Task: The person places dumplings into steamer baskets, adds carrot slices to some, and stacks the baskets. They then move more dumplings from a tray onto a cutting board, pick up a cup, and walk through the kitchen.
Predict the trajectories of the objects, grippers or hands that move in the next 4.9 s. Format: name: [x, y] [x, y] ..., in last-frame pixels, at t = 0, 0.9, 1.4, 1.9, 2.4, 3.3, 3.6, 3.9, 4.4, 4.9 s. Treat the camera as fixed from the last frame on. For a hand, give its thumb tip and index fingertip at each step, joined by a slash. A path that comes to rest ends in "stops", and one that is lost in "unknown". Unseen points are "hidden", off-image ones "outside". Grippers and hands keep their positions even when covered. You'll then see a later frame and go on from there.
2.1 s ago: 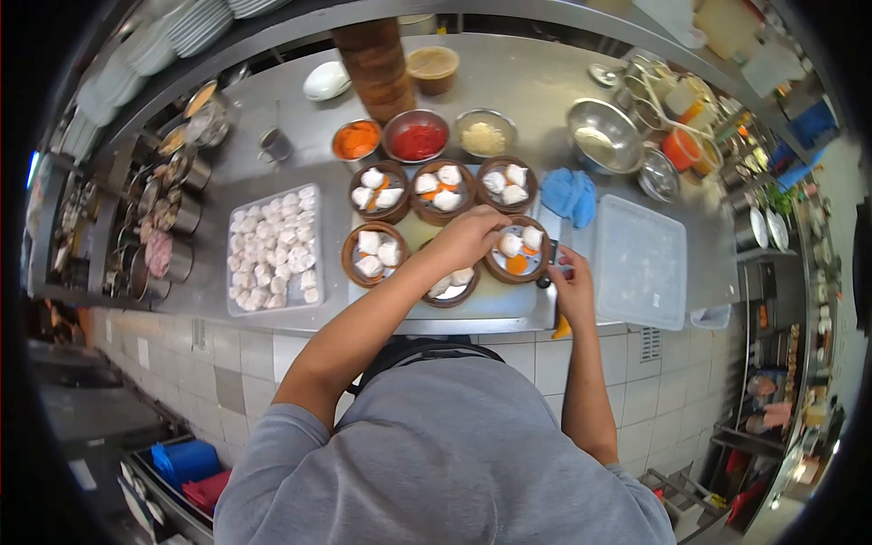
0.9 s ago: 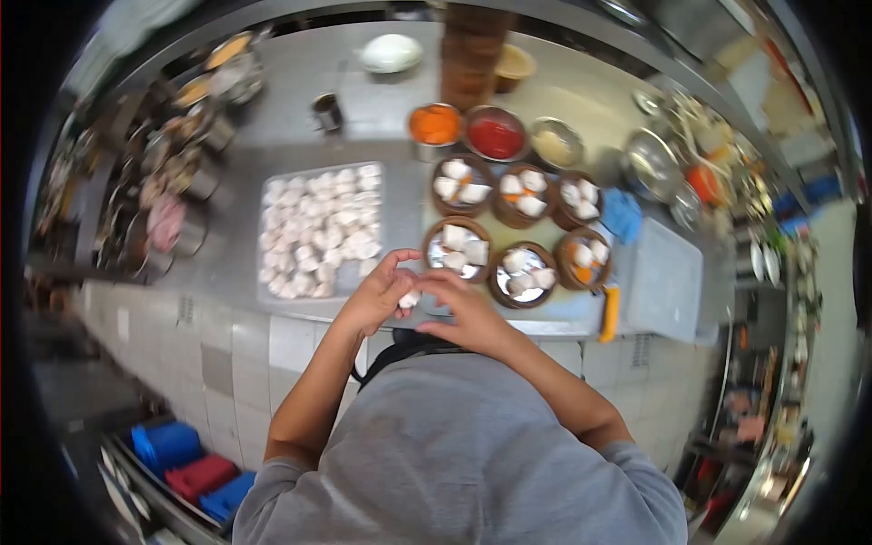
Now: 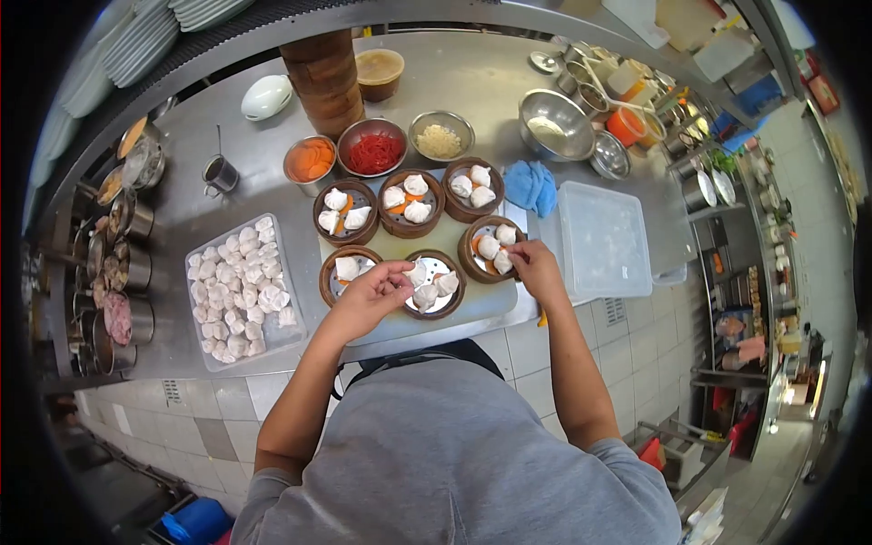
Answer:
bamboo steamer basket: [492, 249] [513, 240] [479, 175] [483, 174] [512, 113] [446, 90] [425, 57] stops
bamboo steamer basket: [473, 188] [473, 188] [473, 188] [474, 196] [497, 134] [446, 98] [439, 83] [439, 83] [461, 87] [408, 103]
left hand: [407, 291]/[411, 271] [407, 254]/[401, 237] [460, 219]/[450, 212] [461, 186]/[461, 208] [487, 118]/[482, 139] [458, 89]/[463, 104] [471, 92]/[469, 101] [458, 110]/[459, 118] [380, 177]/[382, 176] [317, 286]/[317, 276]
right hand: [509, 259]/[513, 253] [539, 238]/[531, 223] [507, 175]/[500, 167] [511, 171]/[495, 181] [539, 120]/[520, 124] [476, 92]/[474, 88] [468, 87]/[468, 72] [458, 82]/[458, 75] [478, 81]/[479, 87] [436, 76]/[439, 71]

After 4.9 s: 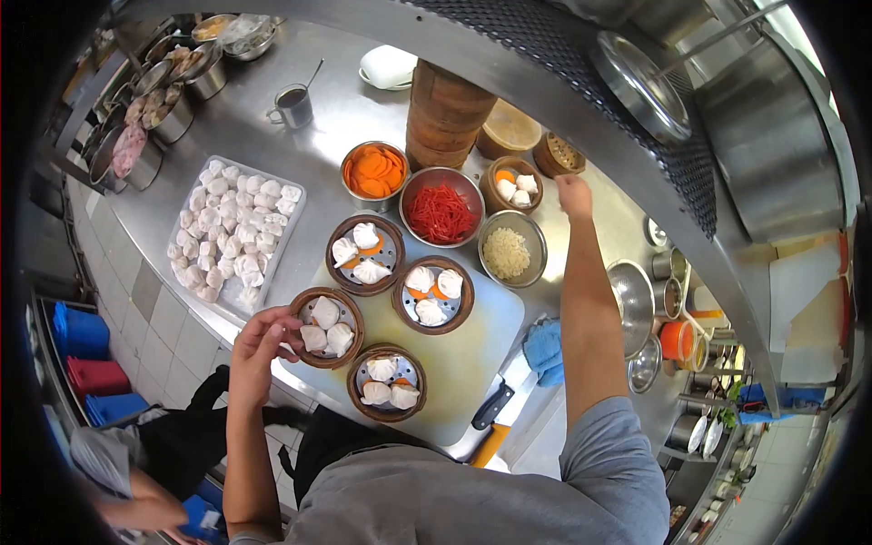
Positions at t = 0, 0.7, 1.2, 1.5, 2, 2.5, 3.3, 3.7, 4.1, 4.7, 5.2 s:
bamboo steamer basket: [560, 154] [596, 196] [476, 365] [480, 357] stops
perforated metal steamer liner: hidden [550, 182] [550, 182] [550, 182] [551, 174] [537, 297] [474, 359] stops
left hand: [278, 326]/[288, 311] [333, 346]/[342, 331] [465, 415]/[476, 386] [455, 405]/[467, 382] [461, 396]/[468, 373] [460, 393]/[465, 376] [454, 395]/[453, 383] [336, 377]/[333, 371] [273, 419]/[275, 420] [290, 391]/[291, 387] [305, 380]/[306, 376]
right hand: [558, 176]/[565, 172] [608, 210]/[600, 207] [512, 354]/[501, 359] [569, 229]/[567, 226] [544, 182]/[553, 182] [550, 312]/[557, 301] [527, 316]/[530, 298] [557, 149]/[562, 135] [534, 111]/[539, 101] [550, 136]/[557, 131] [543, 184]/[548, 173]

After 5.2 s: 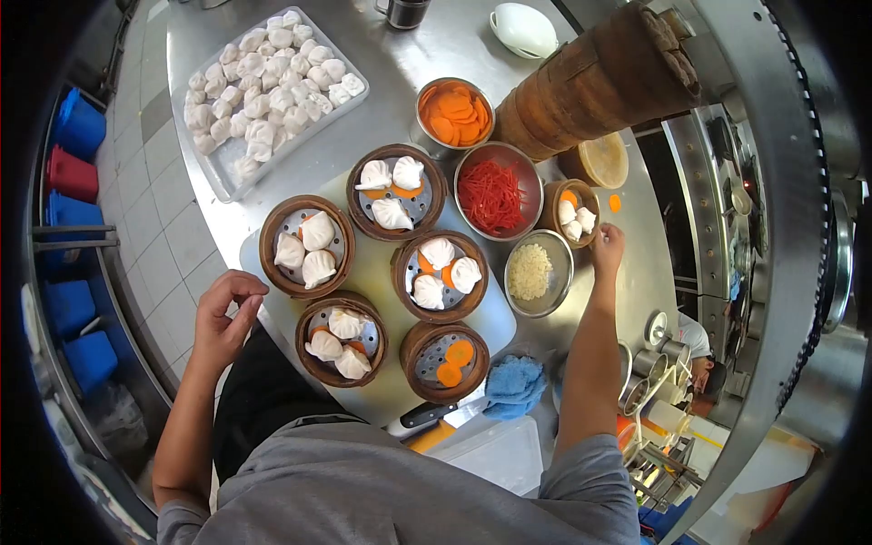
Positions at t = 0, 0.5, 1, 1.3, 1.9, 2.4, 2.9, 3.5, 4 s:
round carrot slice: [614, 203] [608, 217] [600, 232] [601, 231] [598, 232] [600, 235] [537, 330] [462, 374] [465, 364]
left hand: [258, 298]/[260, 293] [247, 299]/[250, 297] [261, 295]/[263, 292] [245, 296]/[247, 293] [251, 297]/[254, 295] [252, 300]/[254, 299] [374, 372]/[385, 363] [406, 400]/[433, 381] [409, 400]/[435, 374]
right hand: [595, 227]/[605, 220] [602, 181]/[613, 182] [588, 250]/[596, 236] [593, 236]/[609, 234] [595, 231]/[600, 233] [590, 232]/[595, 235] [543, 338]/[547, 334] [454, 387]/[465, 386] [458, 387]/[472, 373]

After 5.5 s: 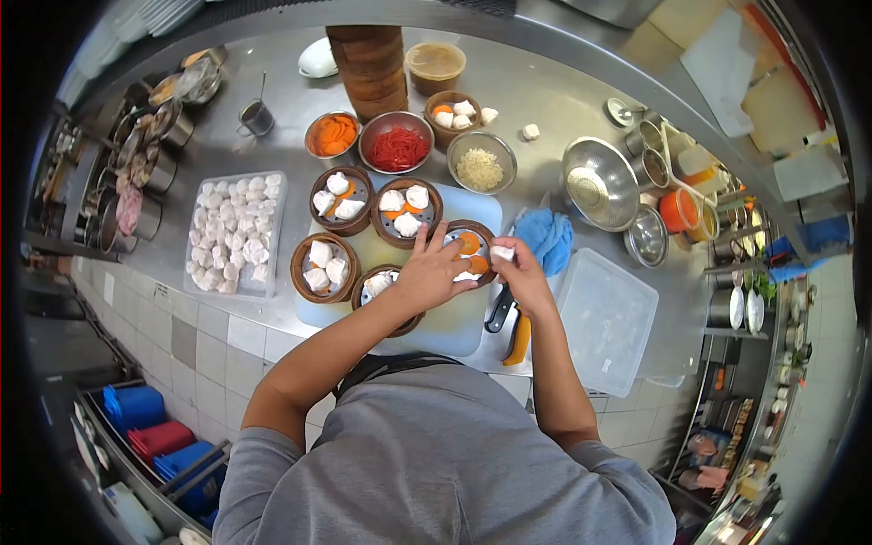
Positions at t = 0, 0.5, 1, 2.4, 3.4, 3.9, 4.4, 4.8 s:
bamboo steamer basket: [466, 253] [461, 257] [458, 252] [462, 254] [444, 248] [460, 250] [450, 247] [451, 248]
white dumpling: [501, 252] [464, 244] stops
white dumpling: [530, 132] [530, 132] [530, 132] [453, 258] stops
white dumpling: [489, 116] [489, 116] [489, 116] [489, 116] [497, 121] [505, 127] [514, 134] [521, 140]
left hand: [472, 288]/[468, 265] [444, 282]/[442, 265] [437, 279]/[440, 265] [439, 260]/[446, 248] [414, 279]/[415, 266] [447, 286]/[450, 271] [410, 285]/[413, 267] [424, 280]/[426, 265]
right hand: [492, 257]/[496, 247] [471, 255]/[474, 246] [523, 152]/[527, 129] [457, 262]/[459, 249] [497, 128]/[500, 114] [537, 174]/[536, 147] [498, 143]/[482, 127] [511, 148]/[516, 138]

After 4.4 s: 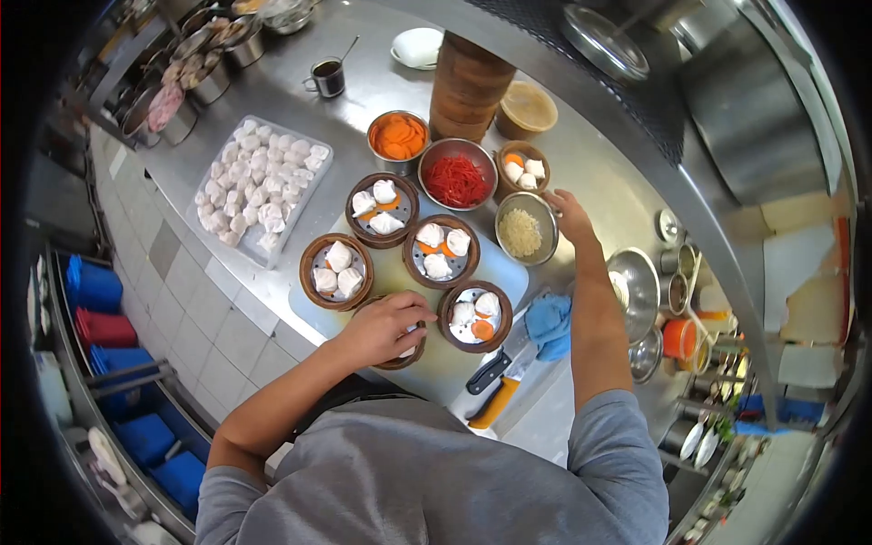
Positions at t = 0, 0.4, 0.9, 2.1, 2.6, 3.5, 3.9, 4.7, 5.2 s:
bamboo steamer basket: [476, 316] [476, 317] [480, 323] [538, 163] [563, 172] [553, 290] [566, 253] [569, 202] [530, 158]
white dumpling: [570, 213] [575, 223] [491, 340] hidden hidden hidden hidden hidden hidden
left hand: [422, 335]/[431, 320] [436, 336]/[445, 322] [448, 344]/[460, 331] [374, 322]/[385, 304] [419, 262]/[429, 240] [520, 165]/[519, 155] [522, 164]/[521, 153] [513, 167]/[528, 166] [493, 252]/[500, 252]
right hand: [552, 216]/[545, 193] [562, 226]/[570, 218] [485, 348]/[502, 340] [560, 173]/[557, 177] [583, 188]/[577, 188] [571, 311]/[575, 298] [585, 276]/[586, 266] [596, 213]/[591, 212] [553, 164]/[552, 164]

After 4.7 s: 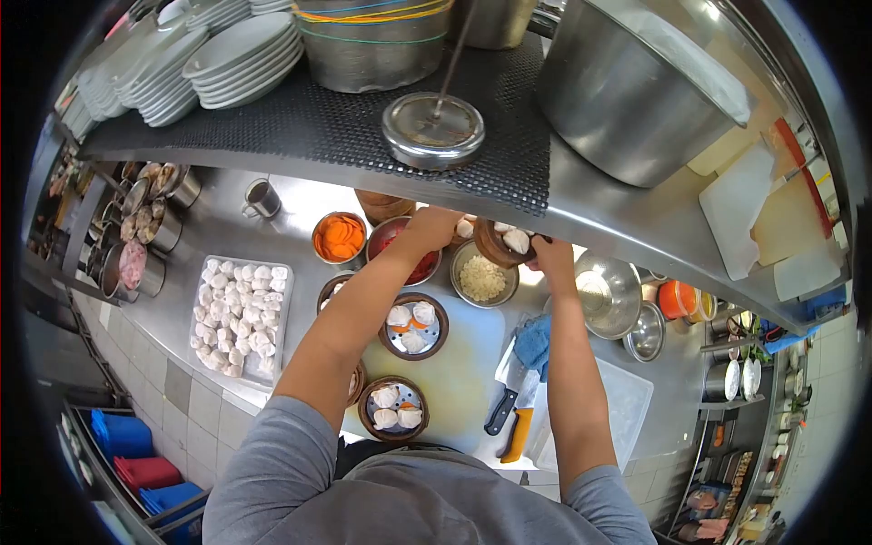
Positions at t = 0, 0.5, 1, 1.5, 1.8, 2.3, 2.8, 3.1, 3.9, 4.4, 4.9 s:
bamboo steamer basket: [507, 237] [460, 208] [459, 208] stops
bamboo steamer basket: [413, 326] [413, 326] [413, 326] [413, 326] [417, 336] [460, 199] [460, 195] [451, 203] stops
bamboo steamer basket: [392, 407] [392, 407] [392, 407] [392, 407] [392, 407] [392, 407] [392, 407] [392, 407] [424, 353] [454, 181] [457, 187]
bamboo steamer basket: [354, 380] [354, 380] [354, 380] [354, 380] [354, 380] [334, 372] stops
left hand: [447, 224]/[461, 217] [457, 310]/[464, 306] [460, 307]/[467, 303] [362, 330]/[363, 313] [358, 393]/[359, 376] [303, 411]/[298, 396] [314, 421]/[303, 397] [321, 420]/[308, 394] [327, 414]/[308, 396] stops
right hand: [536, 235]/[532, 234] [483, 205]/[483, 203] [483, 205]/[484, 199] [452, 350]/[448, 324] [438, 369]/[446, 348] [467, 239]/[487, 219] [467, 223]/[483, 204] [463, 247]/[482, 217] [458, 334]/[454, 317] [492, 166]/[495, 164] [506, 168]/[507, 170]

